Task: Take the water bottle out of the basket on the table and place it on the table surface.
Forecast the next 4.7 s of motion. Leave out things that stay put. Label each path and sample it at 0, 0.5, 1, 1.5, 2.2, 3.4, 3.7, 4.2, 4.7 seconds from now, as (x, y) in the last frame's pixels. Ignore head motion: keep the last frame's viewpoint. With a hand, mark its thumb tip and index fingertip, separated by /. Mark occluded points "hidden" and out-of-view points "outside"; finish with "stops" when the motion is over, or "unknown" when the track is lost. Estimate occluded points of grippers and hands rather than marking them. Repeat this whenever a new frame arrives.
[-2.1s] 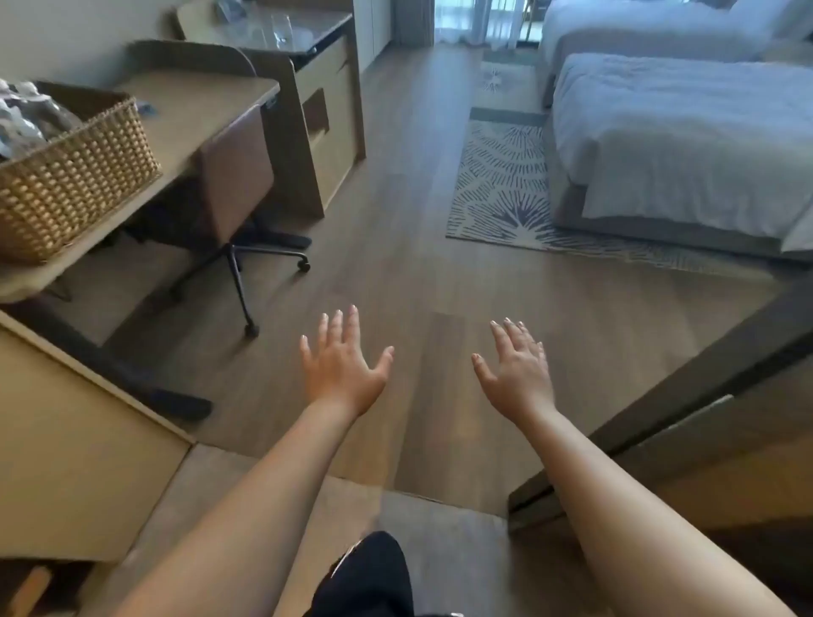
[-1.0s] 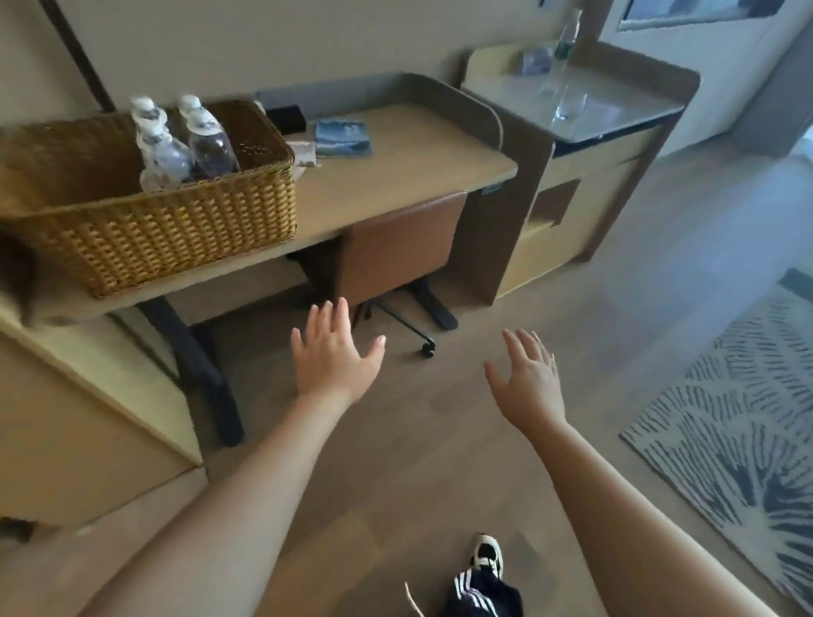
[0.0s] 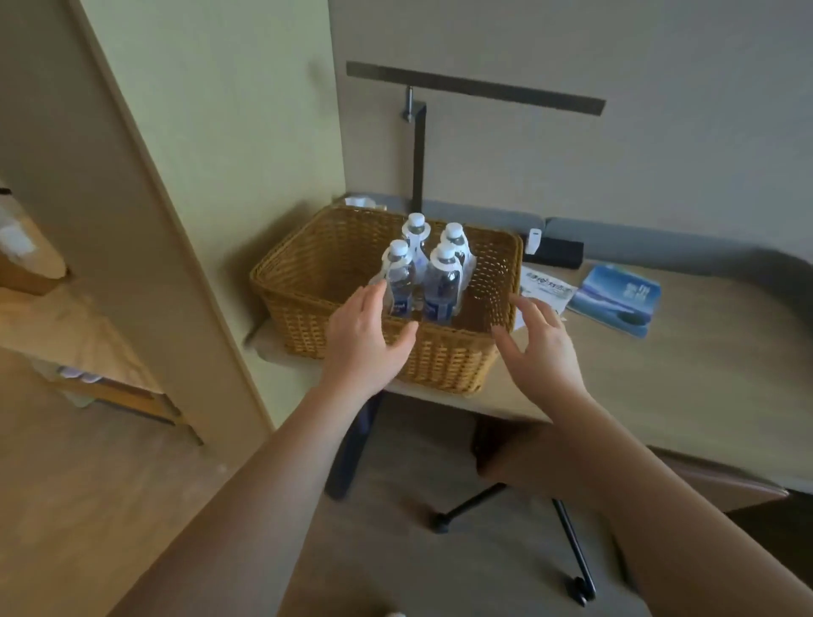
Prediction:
clear water bottle with blue label: (399, 285) (399, 285) (400, 290) (415, 260) (650, 241) (764, 344) (761, 345) (745, 357) (745, 357)
clear water bottle with blue label: (441, 289) (441, 289) (439, 292) (465, 250) (744, 251) outside stops
white paper neck tag: (385, 271) (385, 271) (398, 278) (417, 241) (667, 210) (800, 321) (804, 321) (793, 336) (793, 336)
white paper neck tag: (447, 265) (447, 265) (445, 274) (481, 235) (779, 213) outside outside outside outside
left hand: (414, 321)/(385, 280) (417, 278)/(383, 243) (417, 285)/(396, 264) (438, 253)/(416, 227) (690, 229)/(661, 208) outside/(776, 308) outside/(775, 303) (743, 274)/(701, 244) (511, 231)/(477, 204)
right hand: (493, 323)/(513, 289) (433, 283)/(462, 248) (427, 294)/(447, 266) (453, 248)/(479, 223) (731, 236)/(767, 224) outside outside (807, 268)/outside (570, 252)/(577, 236)

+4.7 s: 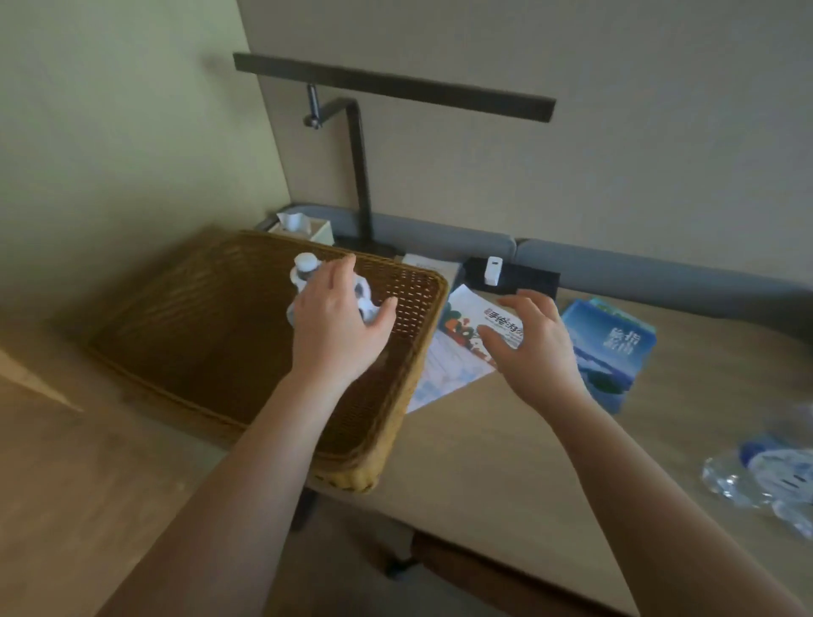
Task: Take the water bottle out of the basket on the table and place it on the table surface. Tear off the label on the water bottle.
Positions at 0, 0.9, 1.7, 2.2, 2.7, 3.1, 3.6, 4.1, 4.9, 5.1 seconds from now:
clear water bottle with blue label: (309, 293) (315, 304) (354, 193) (623, 349) (676, 466) (677, 467) (673, 466) (674, 465) (678, 459) (673, 458)
clear water bottle with blue label: (357, 309) (356, 319) (448, 218) (720, 422) (750, 510) (743, 509) (733, 510) stops
white paper neck tag: (301, 290) (317, 294) (352, 185) (629, 342) (679, 456) (681, 455) (677, 454) (679, 453) (683, 447) (680, 445)
white paper neck tag: (365, 304) (364, 303) (479, 171) (785, 390) (806, 507) (804, 518) (798, 544) outside outside outside
left hand: (390, 295)/(349, 253) (332, 302)/(316, 278) (383, 180)/(373, 152) (674, 349)/(636, 307) (708, 485)/(684, 437) (710, 485)/(684, 441) (706, 486)/(677, 441) (706, 486)/(677, 438) (703, 478)/(687, 426) (703, 476)/(679, 425)
right hand: (480, 324)/(499, 296) (337, 318)/(370, 288) (422, 195)/(474, 176) (705, 399)/(768, 389) (739, 503)/(797, 488) (730, 505)/outside (780, 525)/outside outside outside outside

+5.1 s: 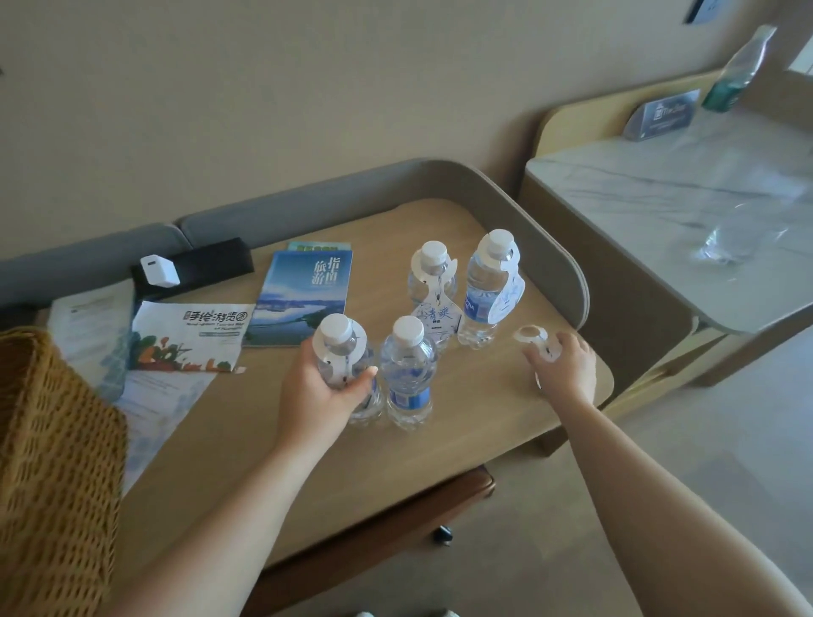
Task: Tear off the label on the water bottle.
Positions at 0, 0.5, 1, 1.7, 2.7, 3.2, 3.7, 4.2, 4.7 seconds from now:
clear water bottle with blue label: (347, 371) (338, 380) (325, 391) (332, 384) (356, 354) stops
white paper neck tag: (507, 294) (507, 294) (507, 294) (507, 294) (507, 294) (507, 294) (503, 289) (496, 272) (559, 279)
white paper neck tag: (339, 361) (327, 375) (324, 401) (360, 348) (551, 370) stops
white paper neck tag: (539, 356) (547, 377) (547, 377) (547, 377) (547, 377) hidden hidden hidden hidden
left hand: (371, 371)/(340, 341) (366, 387)/(331, 347) (333, 395)/(316, 355) (338, 390)/(316, 348) (361, 360)/(347, 320) (346, 261)/(341, 235) (483, 268)/(483, 220) (487, 267)/(487, 250) (474, 264)/(484, 251)
right hand: (528, 343)/(553, 336) (302, 344)/(319, 301) (292, 381)/(296, 311) (347, 323)/(369, 273) (511, 336)/(547, 319) (507, 299)/(539, 253) (477, 271)/(505, 227) (472, 257)/(496, 228) (532, 249)/(556, 225)

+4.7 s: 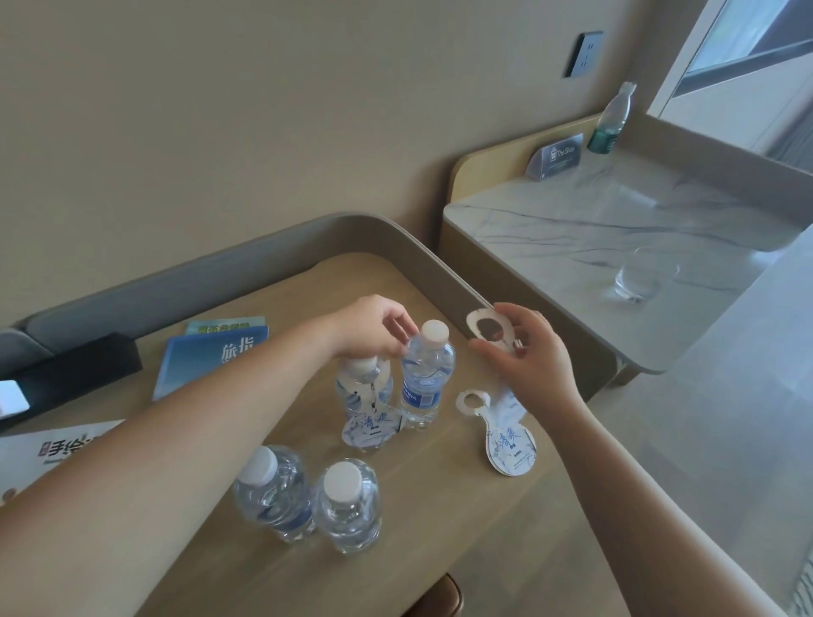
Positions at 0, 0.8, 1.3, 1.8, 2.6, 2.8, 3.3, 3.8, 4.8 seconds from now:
clear water bottle with blue label: (365, 394) (365, 394) (368, 398) (337, 398) (327, 398) (323, 397) (321, 391) (337, 360) (337, 360)
clear water bottle with blue label: (277, 494) (277, 494) (277, 494) (277, 494) (277, 494) (277, 494) (277, 494) (277, 494) (281, 530)
white paper neck tag: (370, 420) (370, 420) (363, 402) (327, 402) (511, 384) (491, 408) (484, 436) stops
white paper neck tag: (503, 375) (512, 437) stops
left hand: (409, 354)/(417, 336) (398, 305)/(396, 315) (356, 416)/(375, 359) (324, 414)/(330, 365) (321, 416)/(320, 365) (319, 418)/(318, 366) (313, 415)/(315, 365) (225, 473)/(242, 436) (315, 542)/(258, 496)
right hand: (469, 338)/(490, 307) (486, 351)/(501, 318) (329, 398)/(359, 326) (299, 395)/(311, 343) (485, 332)/(501, 304) (472, 377)/(489, 356) (468, 387)/(490, 353) (402, 488)/(409, 442) (309, 561)/(355, 477)

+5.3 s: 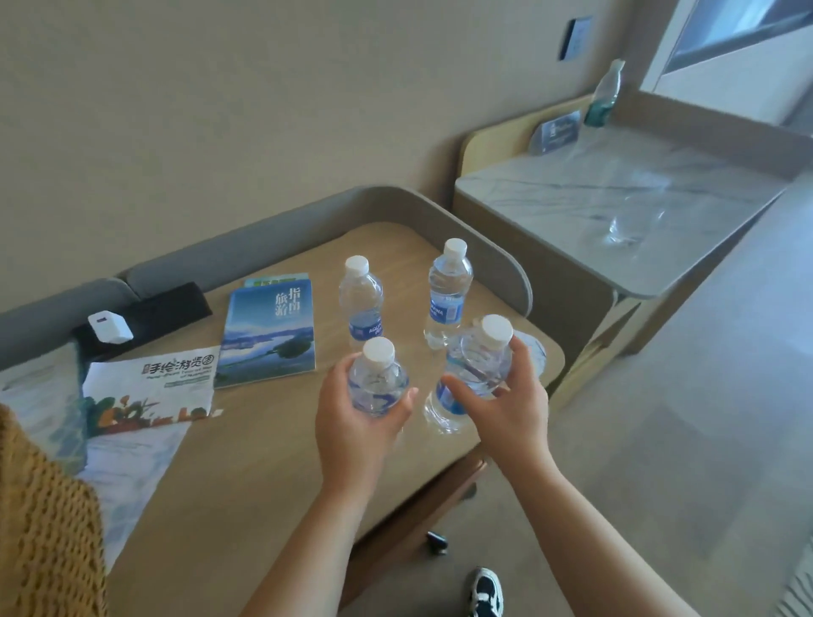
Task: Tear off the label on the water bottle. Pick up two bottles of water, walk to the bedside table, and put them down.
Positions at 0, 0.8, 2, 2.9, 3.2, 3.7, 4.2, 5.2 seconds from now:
clear water bottle with blue label: (379, 391) outside outside outside outside outside outside outside
clear water bottle with blue label: (470, 374) outside outside outside outside outside outside outside
left hand: (417, 392)/(371, 361) outside outside outside outside outside outside outside
right hand: (441, 380)/(491, 331) outside outside outside outside outside outside outside

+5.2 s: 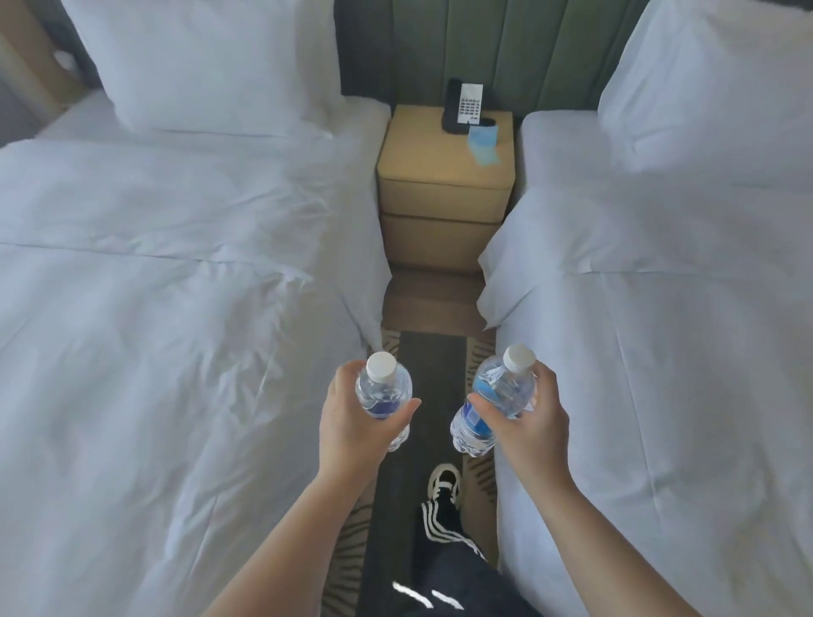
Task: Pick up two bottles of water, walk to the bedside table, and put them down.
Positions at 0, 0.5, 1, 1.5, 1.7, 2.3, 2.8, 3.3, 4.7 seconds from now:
clear water bottle with blue label: (385, 399) (418, 222) (409, 124) (412, 85) (418, 80) (411, 89) (408, 94) stops
clear water bottle with blue label: (494, 401) (500, 217) (463, 121) (459, 77) (460, 70) (438, 79) (433, 87) stops
left hand: (416, 404)/(371, 366) (444, 210)/(413, 182) (427, 105)/(404, 88) (428, 65)/(407, 54) (433, 62)/(414, 51) (423, 75)/(408, 69) (417, 81)/(404, 77) (416, 76)/(395, 75) (521, 117)/(534, 110)
right hand: (470, 396)/(516, 357) (486, 203)/(519, 180) (449, 111)/(475, 91) (446, 67)/(466, 54) (449, 61)/(467, 49) (428, 71)/(441, 64) (423, 82)/(437, 73) (426, 76)/(442, 69) (531, 150)/(550, 161)

